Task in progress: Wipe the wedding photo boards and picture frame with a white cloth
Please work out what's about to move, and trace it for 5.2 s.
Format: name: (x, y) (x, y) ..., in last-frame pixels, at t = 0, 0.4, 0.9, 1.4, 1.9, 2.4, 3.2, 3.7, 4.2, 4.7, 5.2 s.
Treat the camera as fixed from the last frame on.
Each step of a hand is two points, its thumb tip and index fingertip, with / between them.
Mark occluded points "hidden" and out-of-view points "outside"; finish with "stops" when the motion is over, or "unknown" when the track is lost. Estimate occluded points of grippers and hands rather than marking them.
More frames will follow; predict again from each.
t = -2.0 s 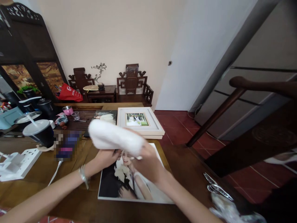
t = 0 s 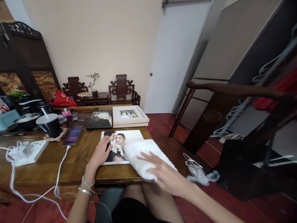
white folded cloth: (148, 157) (136, 132) (146, 157) (135, 133) (145, 161) (133, 133) (129, 131) (132, 146) (126, 144) (138, 137) (143, 152)
left hand: (112, 145)/(111, 138) (111, 146)/(111, 138) (109, 144)/(110, 139) (109, 145)/(111, 139) (109, 145)/(110, 139) stops
right hand: (158, 176)/(145, 176) (138, 140)/(132, 138) (156, 177)/(143, 175) (137, 141)/(130, 140) (156, 183)/(143, 183) (132, 141)/(126, 138) (124, 141)/(120, 138) (136, 159)/(127, 158) (126, 159)/(118, 155) (139, 145)/(135, 145) (150, 170)/(139, 169)

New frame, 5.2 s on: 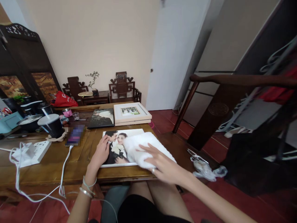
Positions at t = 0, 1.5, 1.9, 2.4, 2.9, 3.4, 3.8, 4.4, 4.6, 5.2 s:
white folded cloth: (146, 149) (137, 130) (149, 160) (139, 132) (144, 144) (144, 147) (139, 131) (140, 145) (140, 131) (144, 151)
right hand: (154, 168)/(143, 167) (134, 138)/(130, 137) (157, 182)/(145, 180) (138, 144)/(132, 142) (148, 158)/(138, 156) (150, 163)/(140, 161) (138, 140)/(132, 139) (139, 160)/(130, 155) (136, 139)/(131, 136) (153, 169)/(142, 169)

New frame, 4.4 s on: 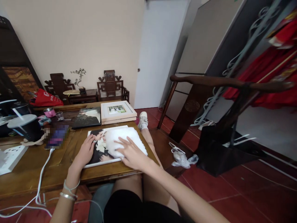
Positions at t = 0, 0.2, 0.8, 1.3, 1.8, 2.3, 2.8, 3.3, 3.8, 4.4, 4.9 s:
white folded cloth: (124, 142) (125, 129) (128, 148) (124, 131) (120, 141) (126, 149) (124, 128) (133, 157) (125, 132) (123, 136) (125, 156)
right hand: (123, 157)/(115, 153) (121, 137)/(116, 135) (136, 164)/(126, 165) (125, 142)/(119, 141) (123, 153)/(115, 153) (130, 165)/(120, 164) (123, 134)/(121, 134) (144, 176)/(135, 177) (127, 142)/(122, 141) (126, 148)/(118, 147) (130, 175)/(121, 176)

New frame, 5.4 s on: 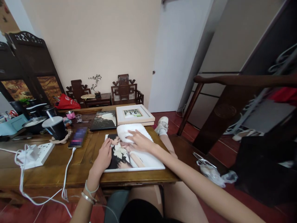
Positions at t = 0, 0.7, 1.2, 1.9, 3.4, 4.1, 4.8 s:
white folded cloth: (133, 133) (137, 149) (138, 154) (129, 139) (135, 142) (142, 133) (143, 140)
left hand: (111, 147)/(113, 141) (111, 147)/(113, 141) (111, 147)/(113, 140) (110, 147)/(113, 140) (115, 151)/(117, 144) (115, 150)/(116, 146) (115, 150)/(117, 143)
right hand: (131, 144)/(125, 143) (142, 161)/(134, 162) (140, 172)/(130, 168) (128, 155)/(120, 151) (132, 149)/(128, 151) (141, 136)/(139, 137) (144, 149)/(140, 147)

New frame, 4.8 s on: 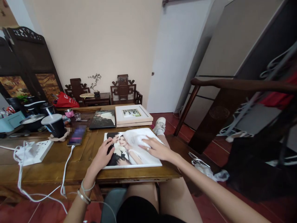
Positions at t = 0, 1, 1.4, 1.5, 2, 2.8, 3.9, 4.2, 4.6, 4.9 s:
white folded cloth: (141, 139) (142, 137) (145, 146) (141, 139) (146, 145) (139, 135) (141, 144) (145, 161) (133, 133) (138, 147)
right hand: (142, 147)/(138, 146) (142, 145)/(139, 145) (149, 160)/(142, 160) (142, 149)/(137, 148) (150, 158)/(142, 157) (138, 142)/(134, 142) (142, 155)/(134, 154) (153, 183)/(142, 182) (131, 140)/(126, 140) (139, 163)/(131, 161)

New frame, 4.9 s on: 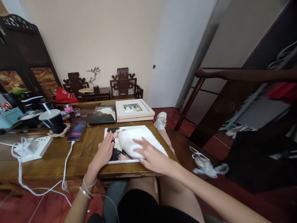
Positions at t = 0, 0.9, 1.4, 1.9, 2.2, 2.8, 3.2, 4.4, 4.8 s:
white folded cloth: (140, 142) (130, 142) (131, 142) (136, 155) (135, 140) (130, 140) (134, 147) (124, 125) (135, 126)
right hand: (141, 158)/(132, 156) (131, 154)/(123, 149) (134, 157)/(124, 152) (136, 177)/(126, 173) (135, 155)/(125, 149) (131, 154)/(122, 148) (131, 166)/(122, 161) (118, 132)/(115, 134) (130, 130)/(128, 132)

